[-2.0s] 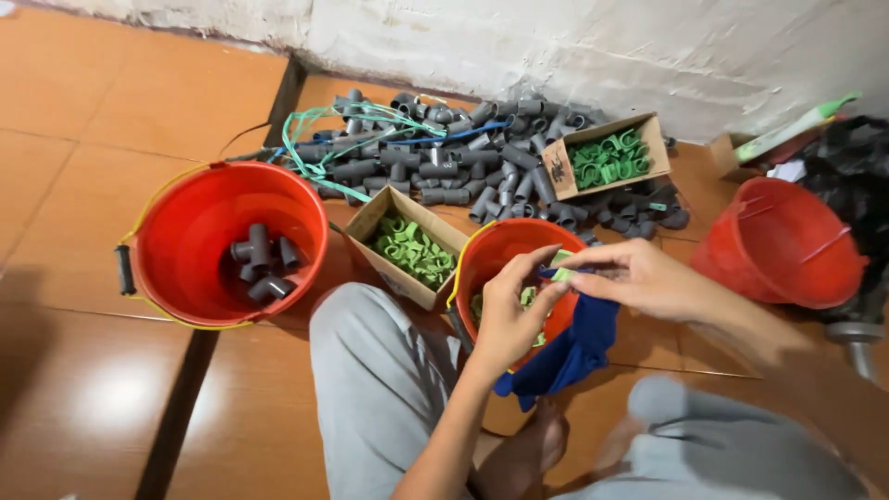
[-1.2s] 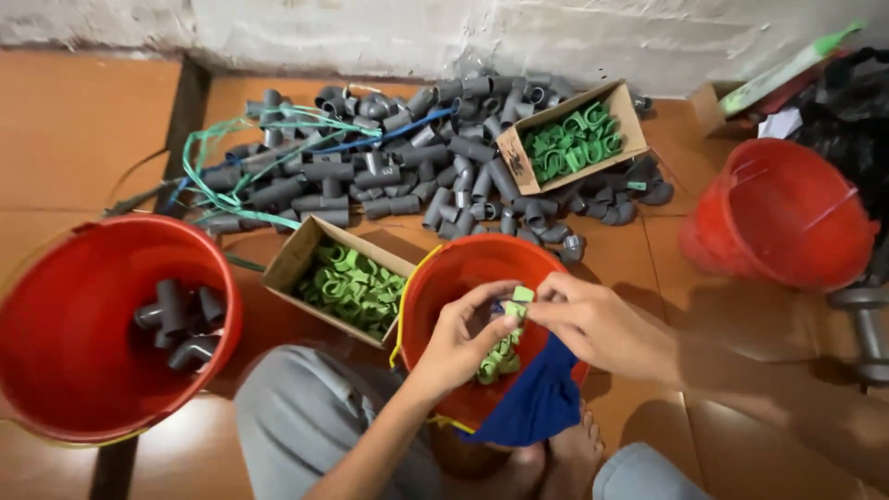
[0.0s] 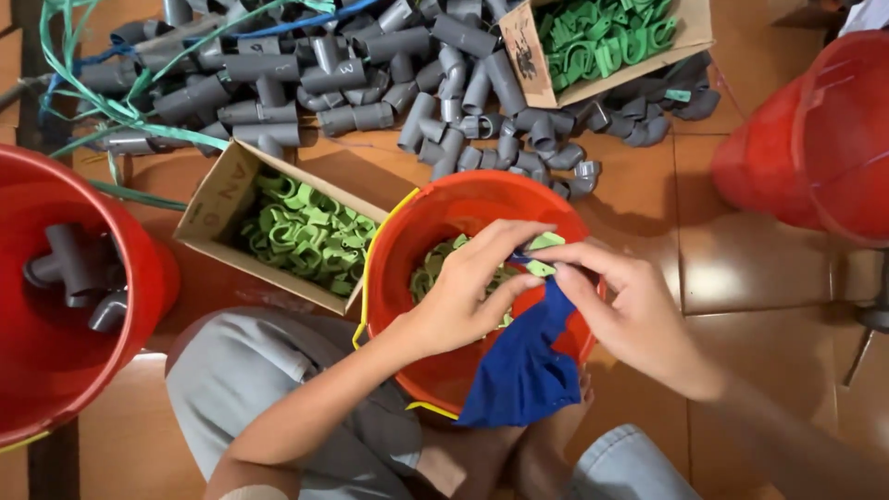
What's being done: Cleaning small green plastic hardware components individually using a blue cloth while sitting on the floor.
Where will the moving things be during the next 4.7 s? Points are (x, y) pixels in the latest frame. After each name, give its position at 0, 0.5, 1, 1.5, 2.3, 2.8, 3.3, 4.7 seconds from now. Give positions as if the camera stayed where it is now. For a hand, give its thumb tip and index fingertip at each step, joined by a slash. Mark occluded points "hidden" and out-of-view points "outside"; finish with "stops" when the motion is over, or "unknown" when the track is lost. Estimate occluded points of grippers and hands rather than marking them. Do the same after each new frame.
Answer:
blue cloth: (522, 368) (524, 379) (525, 381) (530, 373) (517, 355) (515, 348) (517, 354) (520, 340)
light green plastic pipe clip: (543, 254) (555, 279) (552, 273) (538, 239) (485, 168) (498, 181) stops
left hand: (533, 283)/(546, 229) (533, 304)/(557, 254) (550, 298)/(558, 242) (527, 260)/(532, 205) (468, 183)/(477, 166) (493, 207)/(492, 166) (493, 207)/(494, 170) (508, 208)/(501, 167)
right hand: (561, 280)/(533, 264) (556, 317)/(534, 284) (557, 301)/(529, 275) (570, 261)/(535, 253) (493, 190)/(477, 182) (501, 199)/(485, 186) (517, 199)/(493, 198) (508, 210)/(501, 192)

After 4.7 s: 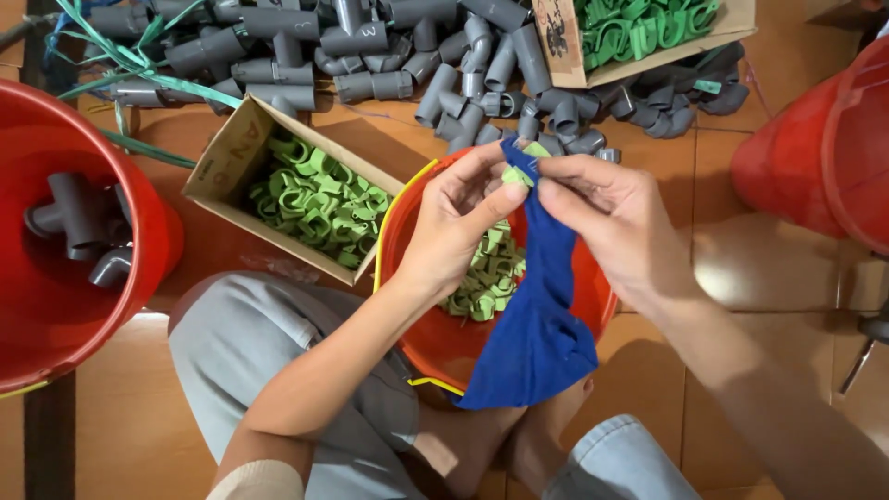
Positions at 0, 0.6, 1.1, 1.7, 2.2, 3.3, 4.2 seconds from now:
blue cloth: (536, 322) (554, 310) (534, 327) (530, 327) (540, 322) (531, 338) (535, 328)
light green plastic pipe clip: (525, 164) (537, 170) (515, 197) (518, 194) (523, 194) (529, 214) (533, 210)
left hand: (532, 187)/(526, 144) (518, 190)/(535, 157) (498, 180)/(529, 210) (507, 186)/(537, 180) (501, 181)/(521, 158) (511, 223)/(534, 199) (513, 190)/(539, 181)
right hand: (532, 189)/(525, 170) (578, 160)/(563, 124) (537, 194)/(531, 186) (524, 185)/(523, 194) (578, 179)/(553, 172) (559, 250)/(525, 240) (565, 205)/(549, 194)

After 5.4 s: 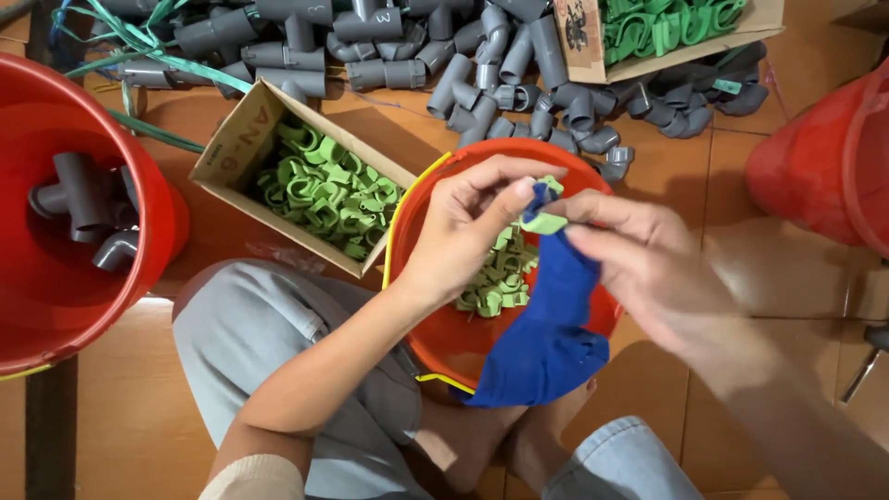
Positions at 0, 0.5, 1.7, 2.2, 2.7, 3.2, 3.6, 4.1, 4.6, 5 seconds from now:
blue cloth: (547, 333) (546, 331) (557, 321) (545, 340) (553, 335) (537, 342) (532, 342) (536, 350) stops
light green plastic pipe clip: (546, 208) (536, 186) (558, 199) (539, 180) (548, 204) (555, 214) (549, 202) (554, 215) (557, 227) (560, 235)
left hand: (530, 192)/(553, 174) (526, 211)/(556, 203) (557, 227)/(561, 219) (526, 215)/(544, 198) (526, 202)/(559, 203) (533, 214)/(540, 225) (523, 197)/(543, 206) (545, 233)/(560, 246) (552, 236)/(573, 260) (553, 229)/(559, 246)
right hand: (573, 240)/(539, 219) (554, 216)/(531, 197) (591, 177)/(571, 172) (546, 218)/(525, 192) (571, 207)/(556, 183) (547, 251)/(537, 198) (567, 246)/(551, 218) (564, 240)/(538, 213) (562, 249)/(544, 213) (570, 255)/(559, 226)

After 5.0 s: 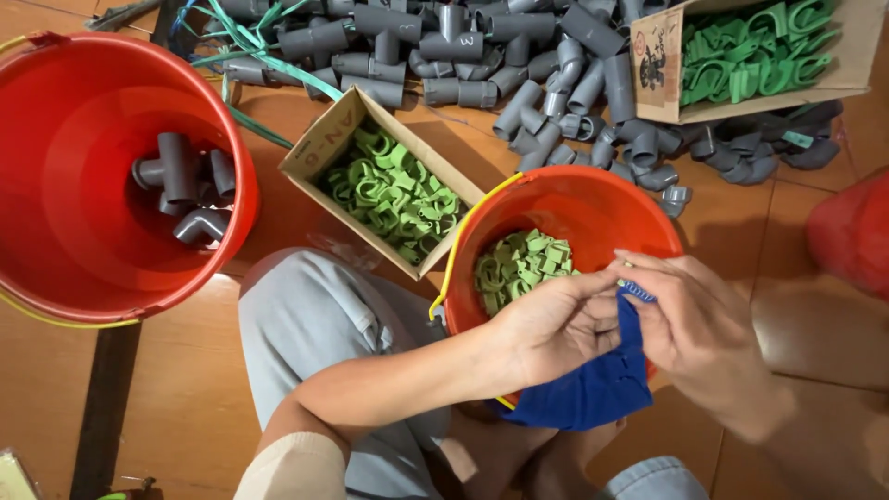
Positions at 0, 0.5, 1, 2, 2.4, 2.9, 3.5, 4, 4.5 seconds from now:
blue cloth: (594, 383) (634, 385) (652, 370) (611, 382) (613, 394) (614, 404) (600, 411) (603, 413) (589, 398)
light green plastic pipe clip: (624, 275) (577, 229) hidden hidden hidden hidden hidden hidden hidden
light green plastic pipe clip: hidden hidden hidden (644, 298) (659, 284) (652, 317) (660, 343) (644, 330) (612, 287)
left hand: (616, 268)/(623, 286) (588, 262)/(586, 247) (506, 225)/(474, 229) (644, 272)/(664, 255) (667, 304)/(648, 234) (644, 345)/(655, 256) (639, 374)/(665, 313) (635, 364)/(657, 302) (608, 311)/(619, 264)
right hand: (633, 296)/(629, 267) (766, 388)/(705, 319) (799, 313)/(781, 274) (718, 262)/(695, 231) (670, 277)/(674, 238) (678, 300)/(676, 270) (635, 374)/(630, 336) (665, 384)/(627, 340) (629, 320)/(614, 310)

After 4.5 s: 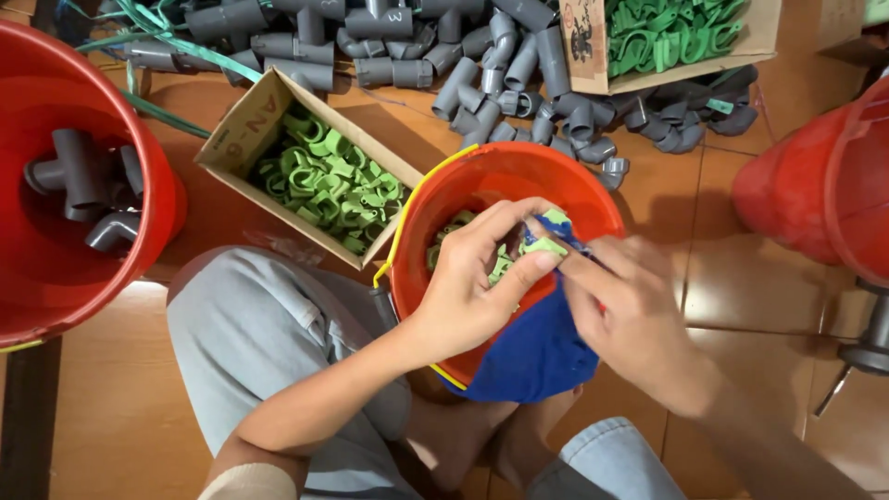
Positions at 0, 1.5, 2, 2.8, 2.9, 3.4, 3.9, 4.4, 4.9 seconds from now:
blue cloth: (536, 350) (568, 360) (562, 362) (567, 364) (577, 374) (573, 355) (572, 368) (576, 374) (604, 350)
light green plastic pipe clip: (547, 236) (569, 254) (573, 250) (573, 261) (571, 260) (570, 254) (568, 266) (578, 258) (577, 253)
left hand: (545, 260)/(553, 212) (561, 287)/(573, 232) (569, 276)/(574, 224) (580, 294)/(576, 202) (575, 292)/(572, 205) (566, 278)/(555, 188) (573, 280)/(566, 188) (574, 281)/(562, 172) (568, 277)/(555, 155)
right hand: (571, 271)/(556, 262) (572, 327)/(538, 280) (586, 272)/(570, 263) (565, 320)/(554, 299) (583, 331)/(559, 306) (560, 322)/(533, 249) (606, 276)/(579, 259) (586, 309)/(547, 243) (596, 326)/(588, 313)

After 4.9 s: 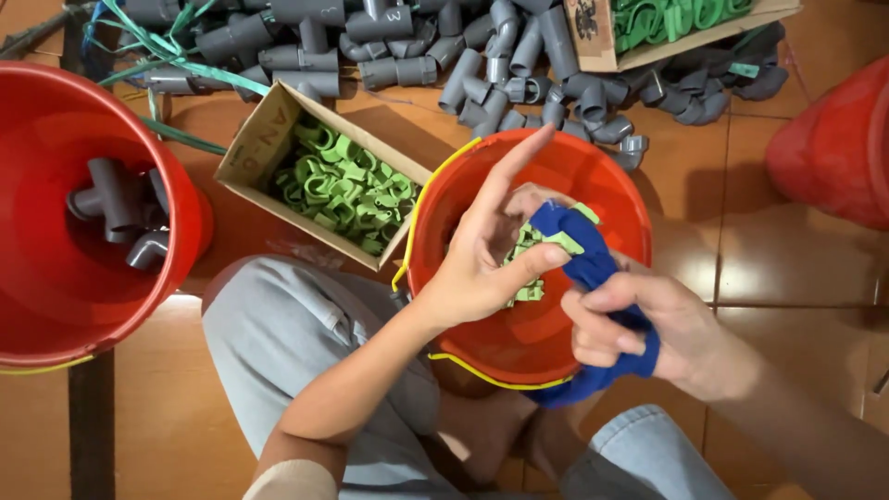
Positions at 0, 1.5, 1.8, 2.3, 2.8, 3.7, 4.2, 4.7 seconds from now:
blue cloth: (608, 326) (590, 349) (558, 291) (579, 346) (580, 349) (583, 325) (579, 313) (600, 297)
light green plastic pipe clip: (572, 231) (549, 217) (555, 218) (544, 218) (558, 218) (554, 188) (558, 186) (536, 204)
left hand: (565, 255)/(542, 133) (551, 239)/(510, 123) (540, 237)/(533, 125) (546, 231)/(517, 137) (555, 241)/(538, 144) (530, 205)/(551, 204) (531, 212)/(556, 207) (512, 186)/(546, 194)
right hand: (600, 303)/(590, 290) (605, 223)/(523, 166) (530, 310)/(519, 209) (566, 248)/(528, 191) (566, 274)/(545, 220) (562, 236)/(523, 205) (551, 231)/(527, 200) (589, 185)/(573, 154)

